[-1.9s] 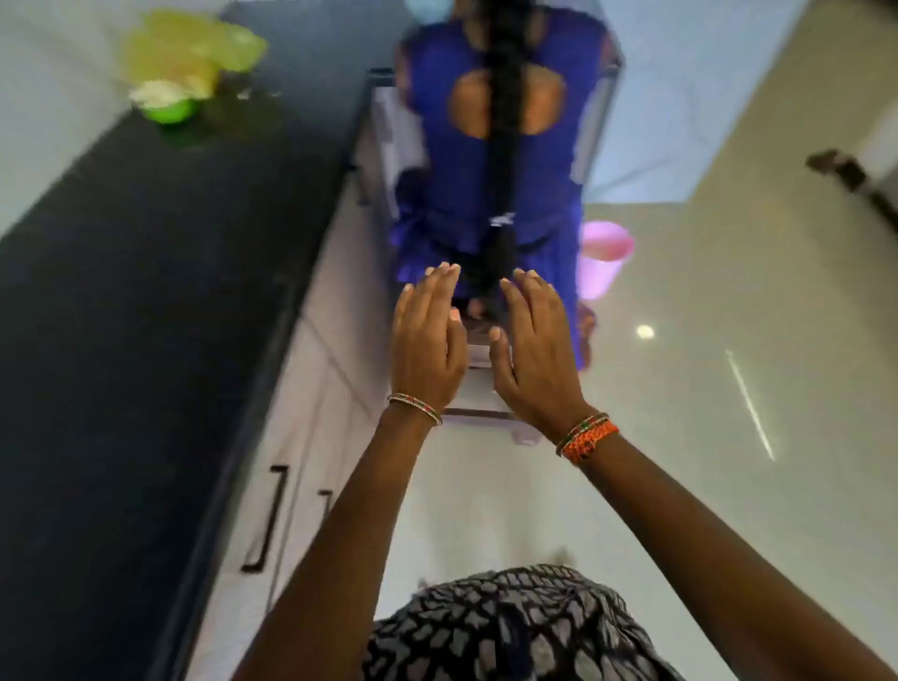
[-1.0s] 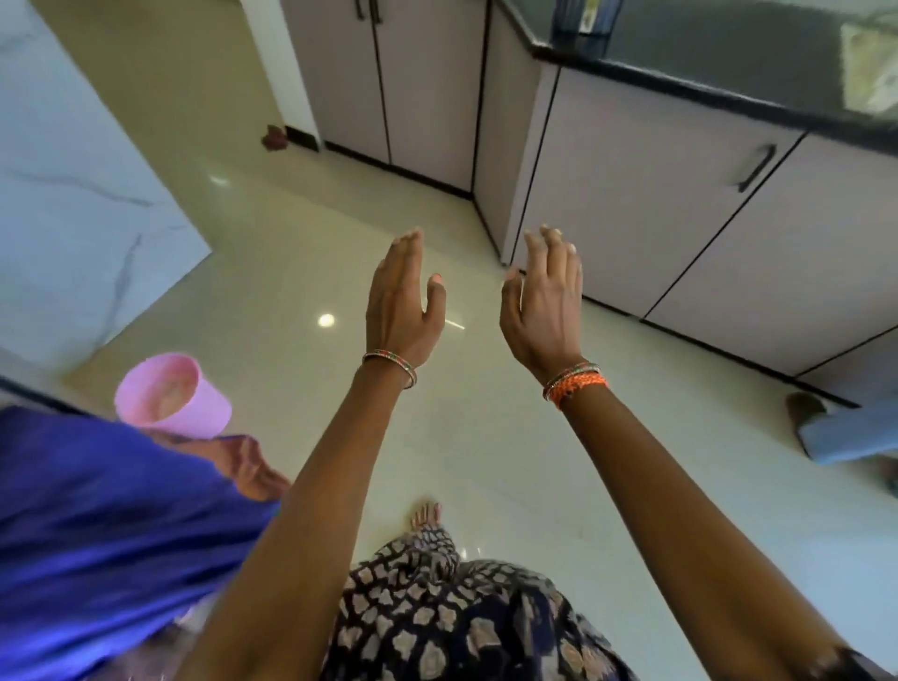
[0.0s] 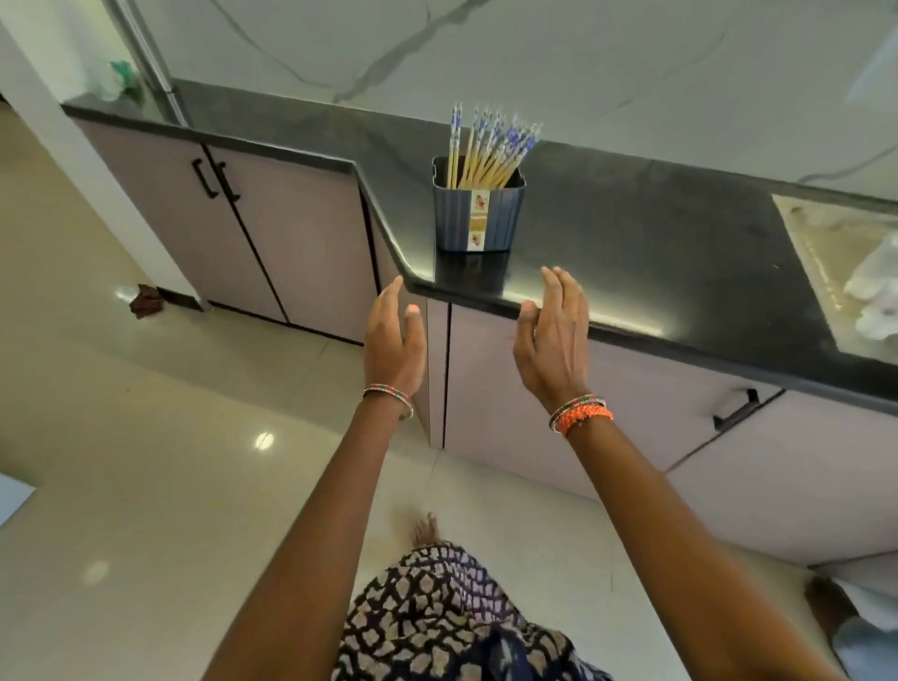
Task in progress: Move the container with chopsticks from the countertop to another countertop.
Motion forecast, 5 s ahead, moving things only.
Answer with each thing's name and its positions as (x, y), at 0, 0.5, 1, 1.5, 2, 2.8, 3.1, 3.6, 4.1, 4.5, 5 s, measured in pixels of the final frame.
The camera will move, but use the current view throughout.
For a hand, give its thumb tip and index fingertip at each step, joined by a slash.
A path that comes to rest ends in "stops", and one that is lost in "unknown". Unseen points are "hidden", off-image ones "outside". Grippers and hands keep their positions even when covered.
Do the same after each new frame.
dark ribbed plastic container: (478, 211) (478, 211) (477, 213) (480, 169) (333, 269) outside outside hidden hidden hidden hidden
large bunch of blue-patterned chopsticks: (488, 152) (488, 152) (486, 158) (486, 111) (309, 211) outside outside hidden hidden hidden hidden
left hand: (411, 307)/(401, 276) (414, 173)/(412, 168) (434, 179)/(454, 181) (433, 137)/(462, 136) (273, 272)/(282, 242) outside outside unknown
right hand: (531, 300)/(542, 274) (549, 163)/(542, 177) (523, 172)/(494, 182) (517, 126)/(490, 134) (325, 206)/(305, 226) outside outside unknown

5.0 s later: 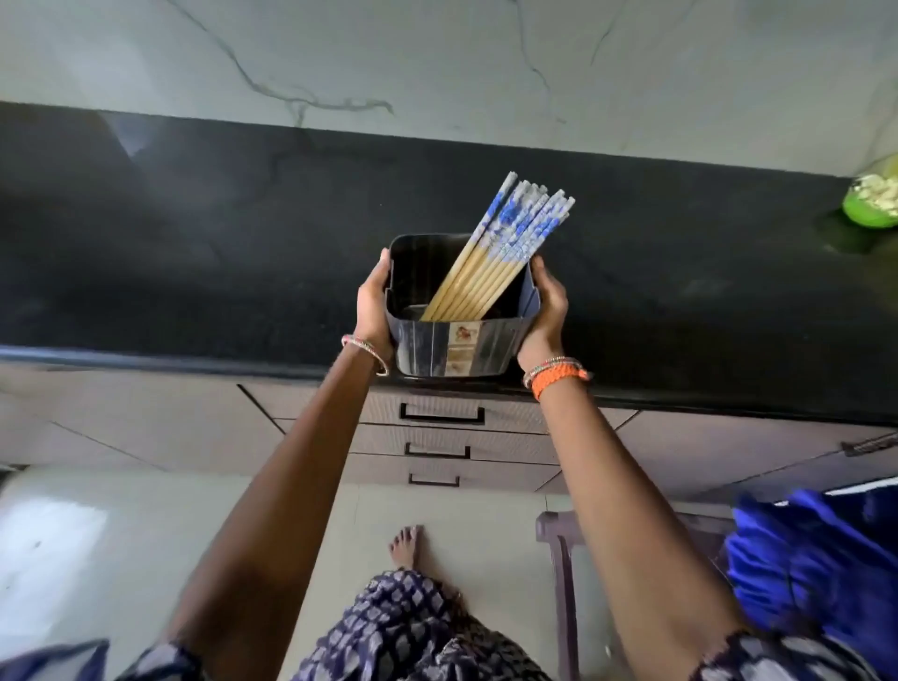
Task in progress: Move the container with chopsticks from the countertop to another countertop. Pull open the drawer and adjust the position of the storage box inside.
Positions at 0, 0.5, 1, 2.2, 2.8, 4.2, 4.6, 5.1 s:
dark ribbed plastic container: (460, 317) (455, 274) stops
kitchen drawer with black handle: (442, 410) (442, 410) (442, 410) (441, 438) (430, 587) outside stops
clear slotted storage box: hidden hidden hidden hidden (437, 435) (416, 450) (425, 479) (412, 606)
large bunch of blue-patterned chopsticks: (497, 253) (484, 222) stops
left hand: (390, 250)/(443, 267) (401, 219)/(428, 224) (399, 399)/(419, 396) (381, 445)/(389, 405) (383, 575)/(392, 550) (356, 516)/(371, 461) (346, 540)/(362, 506) outside/(330, 669)
right hand: (531, 258)/(508, 253) (517, 233)/(497, 228) (449, 443)/(442, 433) (433, 464)/(429, 465) (420, 570)/(419, 555) (414, 528)/(430, 514) (471, 568)/(455, 550) outside

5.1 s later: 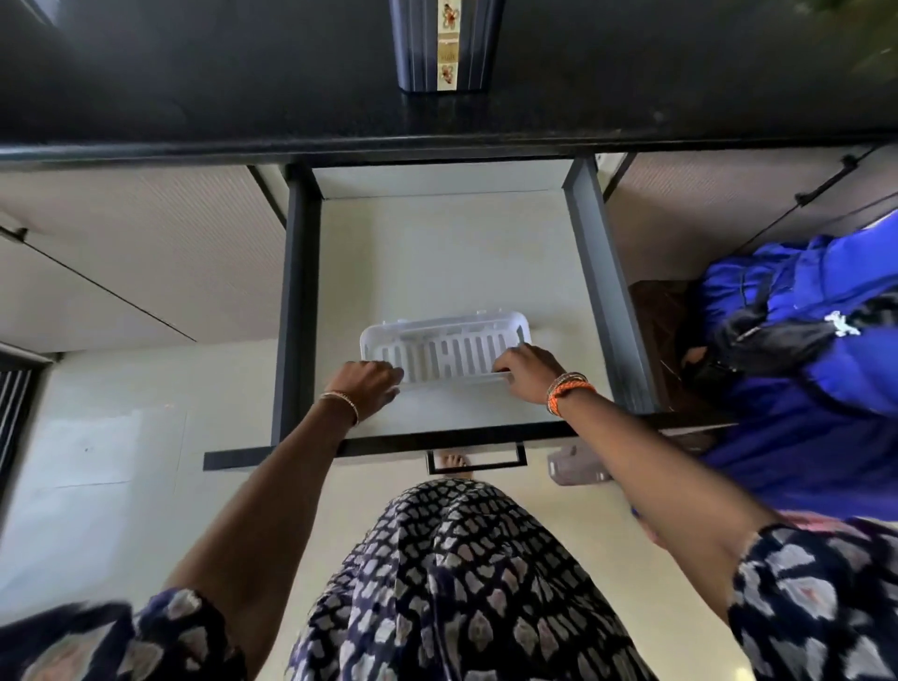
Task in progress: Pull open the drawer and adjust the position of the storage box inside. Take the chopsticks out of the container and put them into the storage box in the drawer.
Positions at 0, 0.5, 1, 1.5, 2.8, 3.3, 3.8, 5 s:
small bunch of blue-patterned chopsticks: hidden hidden hidden outside (455, 294) (443, 317) (432, 340) (462, 283)
left hand: (396, 384)/(392, 376) (406, 299)/(401, 298) outside outside (342, 282)/(348, 284) (362, 339)/(365, 340) (358, 336)/(359, 326) (394, 4)/outside
right hand: (517, 374)/(499, 377) (504, 292)/(490, 284) outside outside (525, 290)/(524, 281) unknown

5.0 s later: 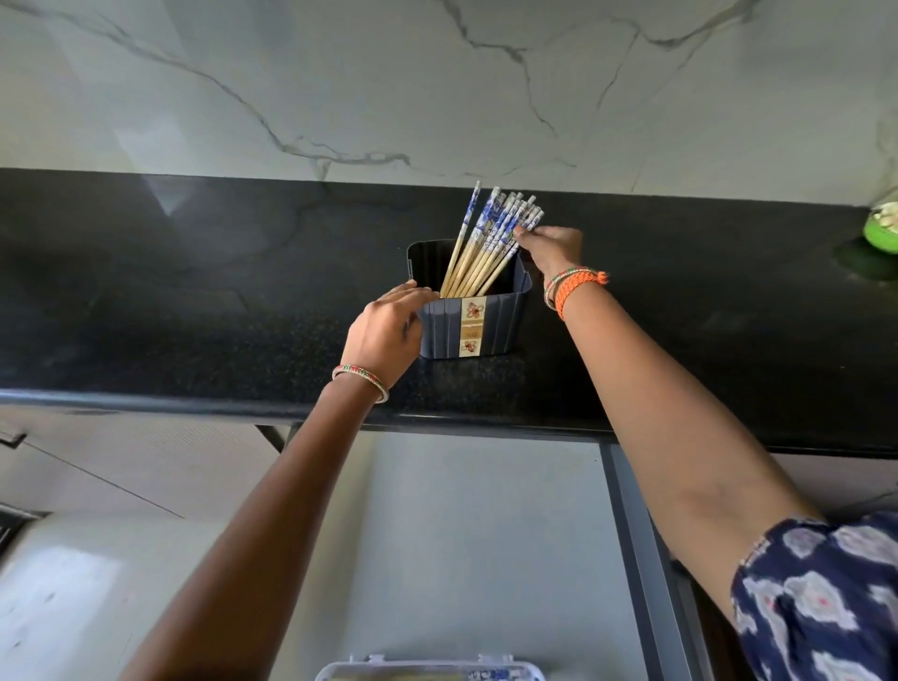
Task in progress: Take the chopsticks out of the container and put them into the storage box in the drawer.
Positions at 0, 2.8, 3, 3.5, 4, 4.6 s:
small bunch of blue-patterned chopsticks: (508, 254) outside outside hidden hidden hidden
small bunch of blue-patterned chopsticks: hidden hidden hidden hidden (512, 253) (539, 236)
left hand: (412, 312)/(431, 288) outside/(337, 639) (356, 598)/(382, 555) (428, 296)/(437, 266) (426, 298)/(435, 290) (427, 299)/(436, 284)
right hand: (516, 230)/(523, 237) outside (478, 622)/(478, 632) (538, 238)/(537, 271) (519, 232)/(527, 246) (556, 208)/(552, 226)

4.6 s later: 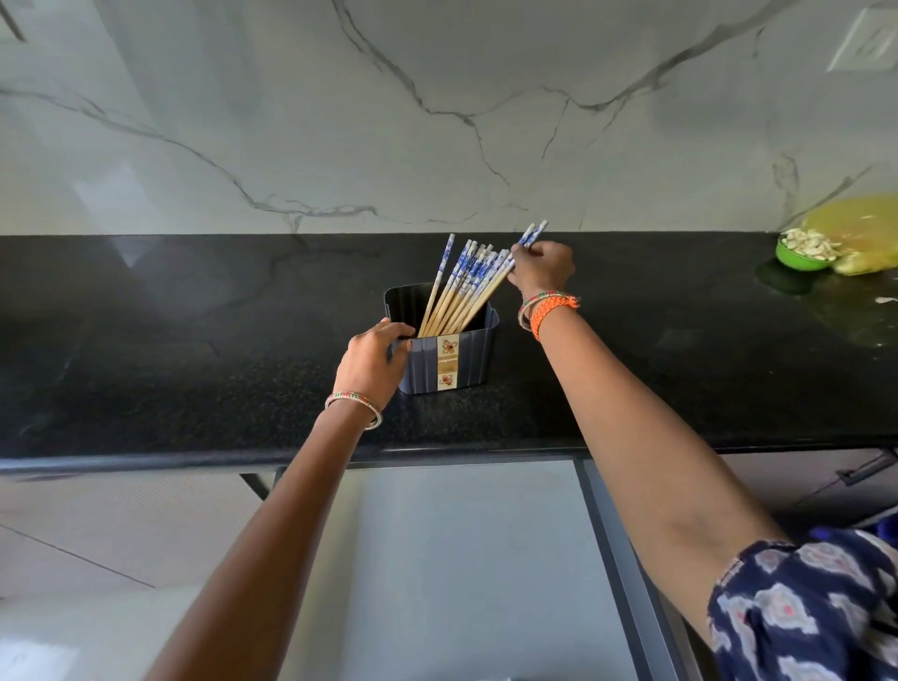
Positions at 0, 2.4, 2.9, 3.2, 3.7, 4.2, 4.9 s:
small bunch of blue-patterned chopsticks: (500, 277) outside hidden hidden hidden hidden hidden
small bunch of blue-patterned chopsticks: hidden hidden hidden hidden (475, 297) (489, 285) (550, 260)
left hand: (404, 340)/(411, 326) outside (322, 630)/(340, 590) (372, 370)/(385, 337) (402, 344)/(407, 328) (408, 343)/(410, 327) (395, 366)/(400, 340)
right hand: (513, 252)/(510, 268) outside (455, 558)/(451, 567) (517, 316)/(503, 310) (483, 266)/(496, 283) (513, 250)/(503, 262) (608, 223)/(593, 222)

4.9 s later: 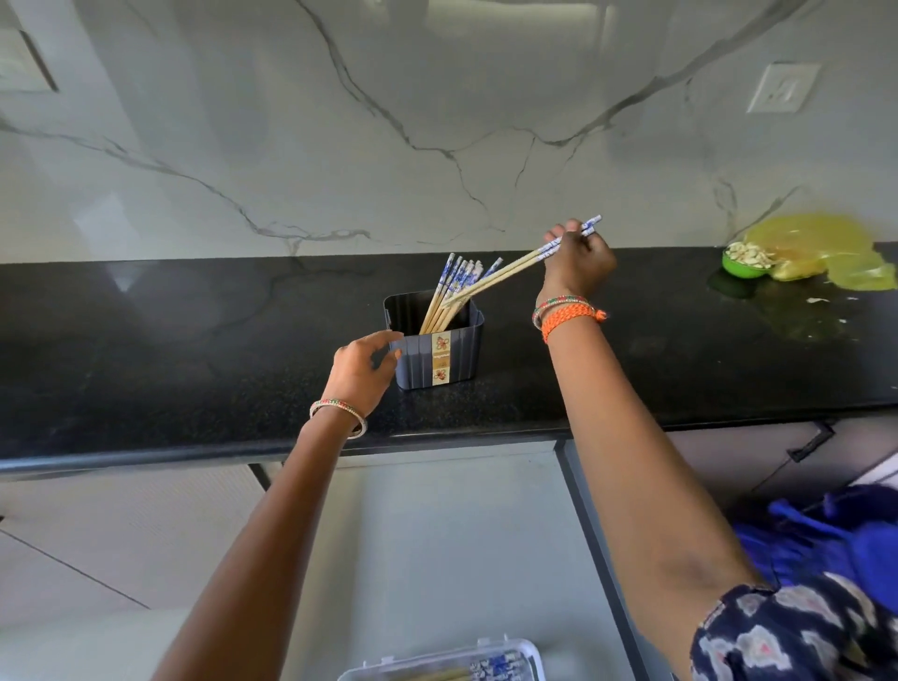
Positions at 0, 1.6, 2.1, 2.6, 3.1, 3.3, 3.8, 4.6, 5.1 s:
clear slotted storage box: (445, 667) outside (443, 669) stops
small bunch of blue-patterned chopsticks: (521, 263) outside (413, 680) outside hidden hidden hidden hidden hidden
small bunch of blue-patterned chopsticks: hidden hidden hidden hidden hidden hidden (467, 293) (517, 265) (446, 577)
left hand: (396, 352)/(400, 332) outside outside outside (337, 624)/(344, 602) (364, 445)/(377, 423) (408, 336)/(413, 324) (429, 318)/(424, 285) (379, 607)/(394, 615)
right hand: (564, 231)/(553, 230) outside (431, 677)/(418, 657) (444, 669)/(410, 662) (425, 606)/(406, 605) (465, 415)/(450, 412) (470, 268)/(475, 287) (575, 219)/(567, 238) (474, 550)/(475, 560)

